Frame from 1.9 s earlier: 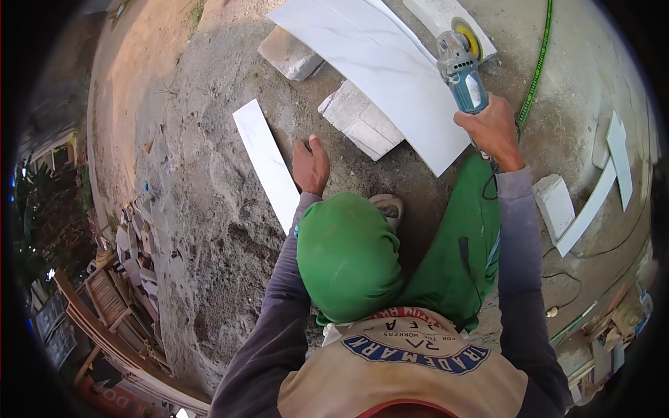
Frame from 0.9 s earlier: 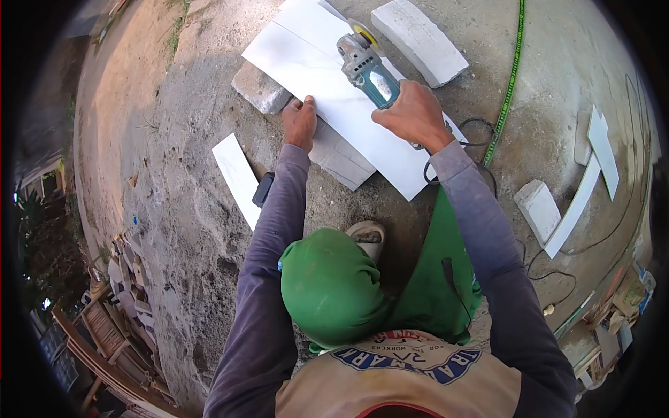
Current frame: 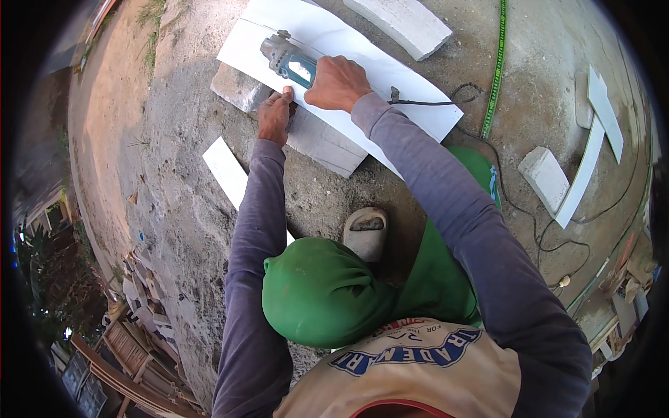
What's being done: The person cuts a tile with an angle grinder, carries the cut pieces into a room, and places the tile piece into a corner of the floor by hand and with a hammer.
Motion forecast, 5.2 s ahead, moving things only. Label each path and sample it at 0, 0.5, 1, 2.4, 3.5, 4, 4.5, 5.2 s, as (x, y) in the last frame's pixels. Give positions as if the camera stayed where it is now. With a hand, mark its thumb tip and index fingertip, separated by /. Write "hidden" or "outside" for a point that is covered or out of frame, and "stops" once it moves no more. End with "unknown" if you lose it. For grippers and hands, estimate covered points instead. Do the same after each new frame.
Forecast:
teal angle grinder: (292, 62) (291, 60) (284, 55) (237, 32) (246, 37) (249, 39) (254, 40) (262, 43)
right hand: (318, 90)/(328, 85) (318, 88)/(327, 83) (300, 86)/(316, 71) (252, 53)/(262, 42) (265, 61)/(276, 47) (271, 64)/(280, 50) (276, 68)/(287, 54) (284, 72)/(295, 57)

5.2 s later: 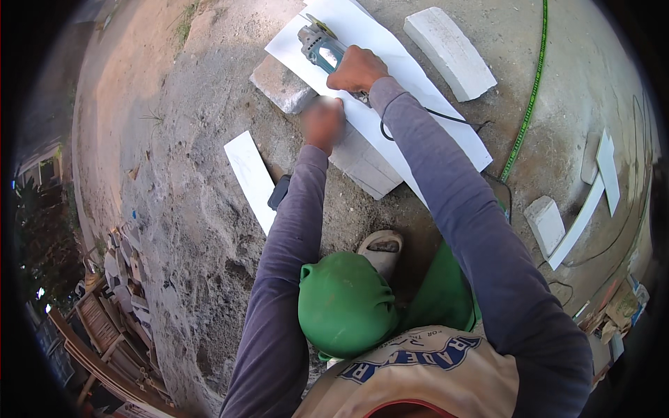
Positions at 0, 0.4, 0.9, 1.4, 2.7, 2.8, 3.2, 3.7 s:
teal angle grinder: (322, 47) (326, 51) (330, 54) (368, 83) (348, 66) (349, 66) (350, 68) (364, 81)
right hand: (339, 83)/(349, 71) (343, 85)/(353, 73) (348, 90)/(357, 78) (388, 125)/(404, 117) (353, 107)/(371, 93) (354, 108)/(371, 93) (361, 104)/(374, 96) (385, 119)/(391, 111)

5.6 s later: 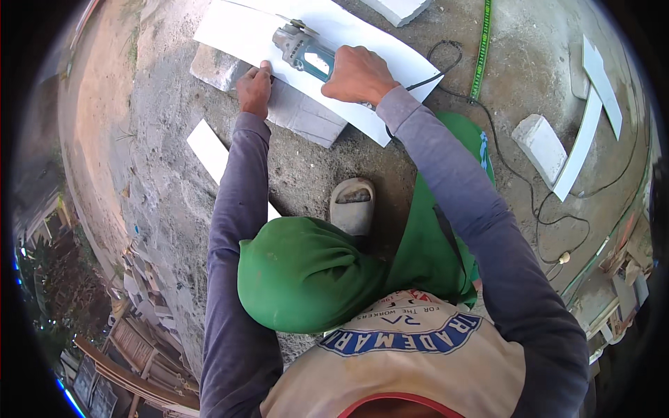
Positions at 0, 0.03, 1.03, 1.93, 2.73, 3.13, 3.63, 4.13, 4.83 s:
teal angle grinder: (305, 52) (306, 52) (324, 59) (367, 55) (311, 59) (313, 61) (313, 62) (320, 67) (330, 74)
right hand: (340, 86)/(349, 79) (341, 86)/(350, 79) (361, 94)/(370, 90) (385, 102)/(402, 89) (342, 97)/(354, 92) (345, 99)/(355, 92) (346, 101)/(355, 93) (353, 105)/(363, 101) (365, 114)/(374, 111)

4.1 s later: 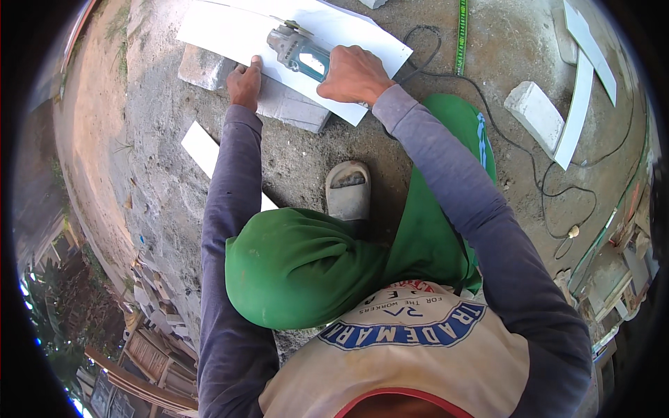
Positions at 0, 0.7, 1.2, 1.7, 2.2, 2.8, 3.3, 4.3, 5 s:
teal angle grinder: (299, 52) (309, 57) (318, 62) (324, 66) (332, 70) (326, 65) (336, 69) (349, 76) (341, 73)
right hand: (336, 84)/(345, 80) (348, 91)/(358, 88) (357, 97)/(364, 90) (363, 103)/(371, 95) (371, 108)/(380, 101) (361, 105)/(369, 93) (374, 112)/(376, 99) (385, 118)/(391, 106) (375, 117)/(381, 102)

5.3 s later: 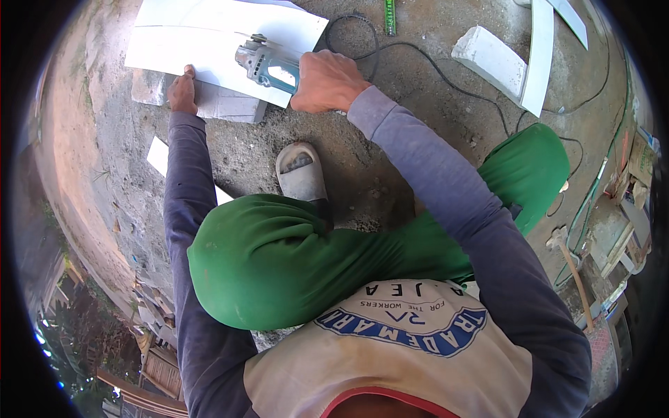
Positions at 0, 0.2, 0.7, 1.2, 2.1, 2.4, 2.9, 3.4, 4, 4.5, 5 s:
teal angle grinder: (269, 66) (272, 67) (281, 71) (291, 74) (291, 74) (261, 62) (211, 47) (172, 41) (152, 39) stops
right hand: (307, 98)/(314, 83) (311, 102)/(319, 87) (325, 102)/(332, 92) (336, 108)/(343, 96) (336, 106)/(343, 96) (302, 90)/(311, 80) (248, 70)/(258, 61) (197, 58)/(209, 42) (172, 54)/(182, 40) stops

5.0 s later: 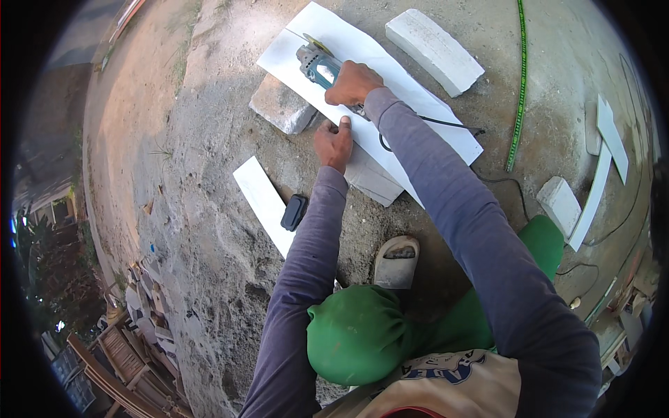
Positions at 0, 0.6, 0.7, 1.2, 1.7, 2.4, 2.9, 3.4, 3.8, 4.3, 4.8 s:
teal angle grinder: (319, 66) (326, 69) (327, 70) (332, 75) (334, 79) (345, 85) (350, 91) (357, 98) (362, 102) (366, 105) (372, 111)
right hand: (337, 98)/(346, 84) (344, 103)/(354, 89) (346, 104)/(355, 89) (354, 110)/(363, 97) (351, 118)/(364, 99) (354, 125)/(374, 106) (370, 128)/(380, 114) (379, 136)/(388, 122) (383, 139)/(391, 123) (388, 145)/(396, 130) (396, 151)/(401, 137)

